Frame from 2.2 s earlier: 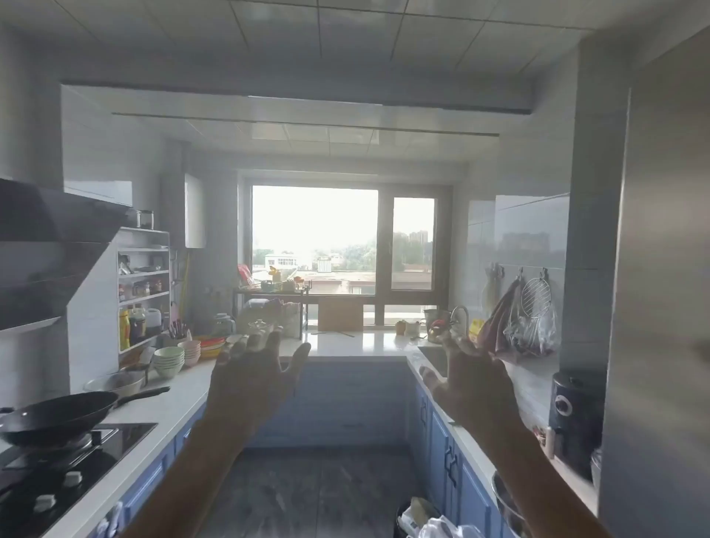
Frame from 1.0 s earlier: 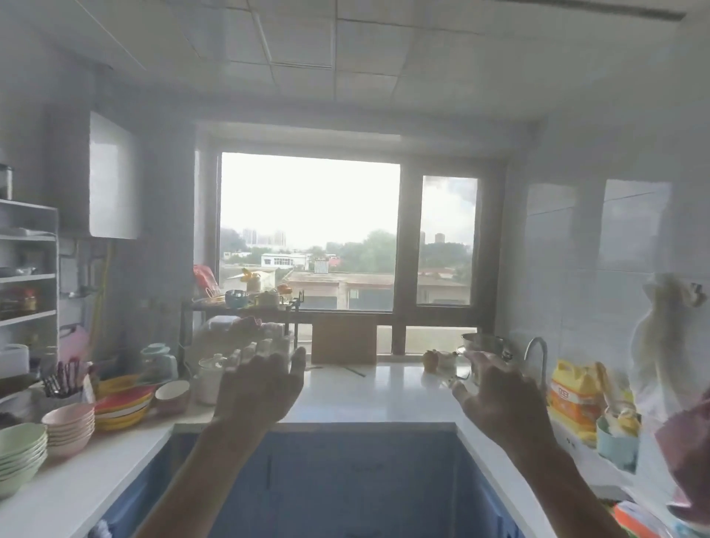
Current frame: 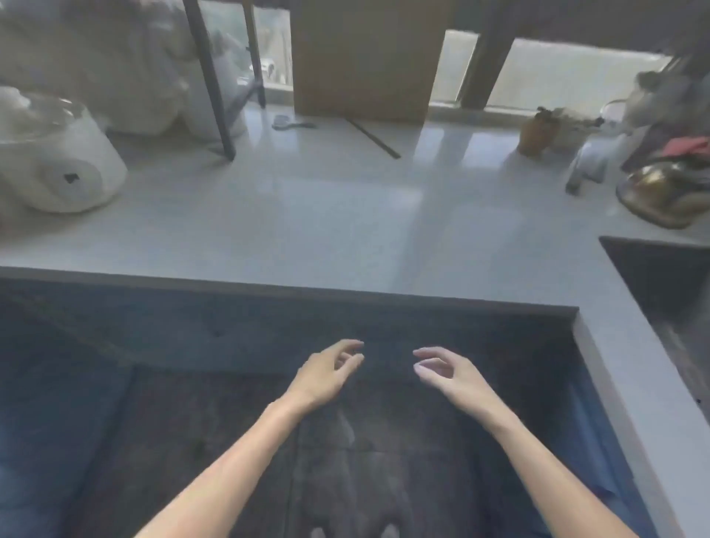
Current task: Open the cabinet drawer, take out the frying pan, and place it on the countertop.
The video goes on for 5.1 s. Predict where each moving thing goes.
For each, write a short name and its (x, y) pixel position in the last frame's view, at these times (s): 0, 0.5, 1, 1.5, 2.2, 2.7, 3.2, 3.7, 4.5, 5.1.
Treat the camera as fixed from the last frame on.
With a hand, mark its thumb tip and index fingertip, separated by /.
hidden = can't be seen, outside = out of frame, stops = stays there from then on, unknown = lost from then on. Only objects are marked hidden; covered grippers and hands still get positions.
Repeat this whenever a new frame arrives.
blue cabinet drawer with wire rack: (383, 331) (377, 331) (377, 339) (381, 380) (379, 431) (373, 437) (389, 415) stops
black frying pan: hidden hidden hidden (327, 353) (327, 353) (327, 353) (327, 353) (327, 353) (323, 392) (338, 401)
left hand: (363, 358)/(368, 346) (371, 338)/(371, 339) (372, 357)/(374, 358) (376, 436)/(381, 435) (373, 505)/(376, 502) outside/(370, 518) outside (298, 400)/(303, 388) (284, 397)/(289, 381) (271, 368)/(282, 358)
right hand: (417, 374)/(411, 361) (384, 341)/(383, 340) (386, 358)/(384, 359) (390, 434)/(387, 434) (392, 506)/(391, 500) (392, 525)/(391, 511) outside (422, 416)/(419, 407) (380, 407)/(381, 390) (421, 403)/(415, 378)

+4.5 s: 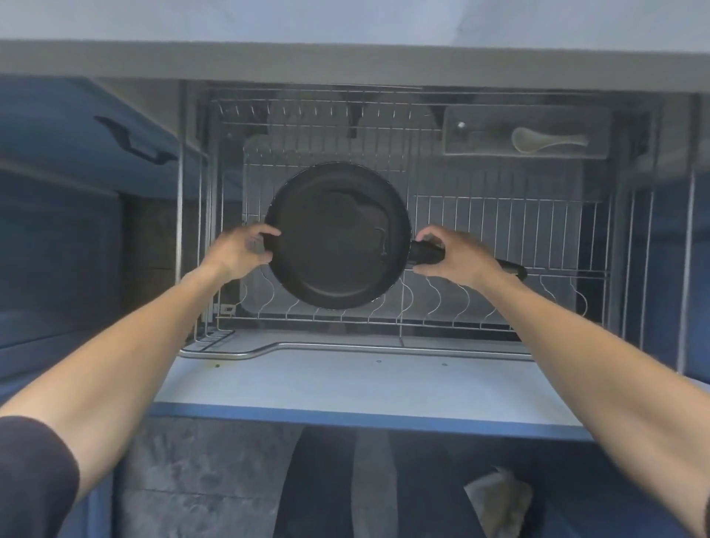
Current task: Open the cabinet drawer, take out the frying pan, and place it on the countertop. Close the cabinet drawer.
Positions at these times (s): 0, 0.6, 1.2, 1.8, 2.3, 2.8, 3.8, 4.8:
blue cabinet drawer with wire rack: (416, 300) (416, 300) (416, 300) (416, 300) (416, 300) (416, 300) (412, 252) (426, 143)
black frying pan: (337, 235) (331, 296) outside outside outside stops
left hand: (272, 254)/(279, 230) (76, 306)/(144, 255) outside outside (178, 55)/(185, 4) outside (409, 326)/(405, 326) (415, 153)/(406, 160)
right hand: (413, 270)/(416, 245) (520, 376)/(506, 294) outside outside (562, 243)/(536, 200) outside (429, 329)/(428, 321) (438, 154)/(434, 159)

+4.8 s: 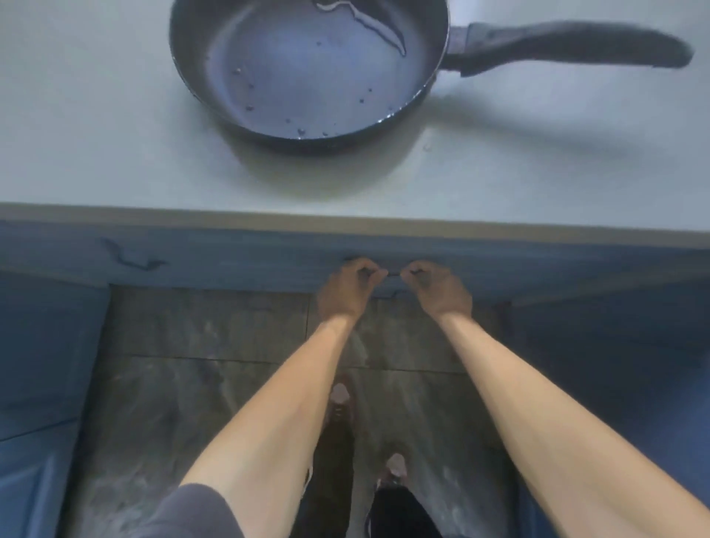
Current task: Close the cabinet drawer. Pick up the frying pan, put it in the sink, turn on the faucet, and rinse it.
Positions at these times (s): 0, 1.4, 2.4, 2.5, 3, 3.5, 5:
blue cabinet drawer with wire rack: (394, 261) (402, 234) hidden hidden hidden hidden hidden
black frying pan: (311, 53) outside outside outside outside outside outside
left hand: (384, 269)/(377, 273) outside outside outside outside outside outside
right hand: (405, 270)/(402, 273) (624, 27)/outside outside outside outside outside outside

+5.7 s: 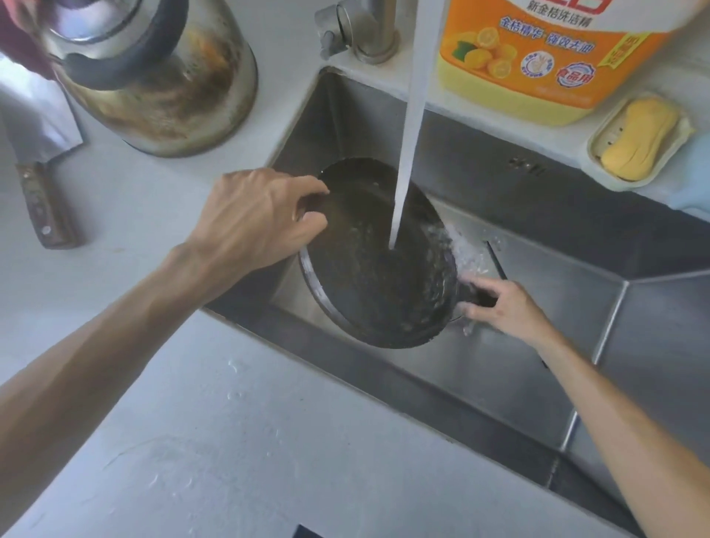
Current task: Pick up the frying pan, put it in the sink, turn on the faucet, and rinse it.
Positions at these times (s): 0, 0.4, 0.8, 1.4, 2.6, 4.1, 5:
black frying pan: (378, 253) (404, 257) (404, 237) (399, 256) (414, 217) (409, 249) (411, 243)
left hand: (313, 209)/(328, 185) (328, 297)/(340, 283) (320, 226)/(339, 219) (322, 289)/(340, 277) (314, 233)/(330, 221) (326, 247)/(331, 201) (341, 268)/(328, 202)
right hand: (456, 313)/(448, 281) (502, 258)/(499, 225) (475, 303)/(489, 273) (502, 258)/(504, 230) (505, 270)/(521, 245) (496, 289)/(510, 253) (503, 261)/(509, 232)

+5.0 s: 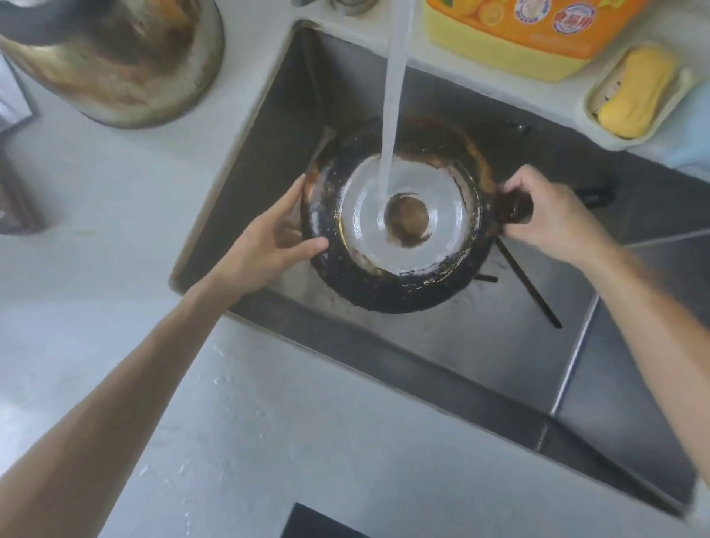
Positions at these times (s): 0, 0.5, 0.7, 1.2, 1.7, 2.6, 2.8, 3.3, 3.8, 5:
black frying pan: (399, 215) (384, 221) (400, 227) (386, 235) (400, 253) (386, 234) (384, 237) (381, 241) (380, 244) (387, 249)
left hand: (326, 243)/(309, 173) (305, 230)/(317, 144) (316, 276)/(308, 176) (317, 271)/(305, 163) (314, 288)/(323, 201) (307, 212)/(319, 183) (313, 216)/(325, 213) (316, 257)/(319, 231) (307, 10)/outside (307, 237)/(316, 214)
right hand: (494, 230)/(501, 199) (461, 285)/(478, 260) (492, 269)/(503, 240) (462, 273)/(477, 248) (495, 282)/(491, 253) (463, 274)/(469, 239) (457, 276)/(461, 248) (452, 275)/(454, 249) (454, 275)/(455, 249) (458, 284)/(465, 264)

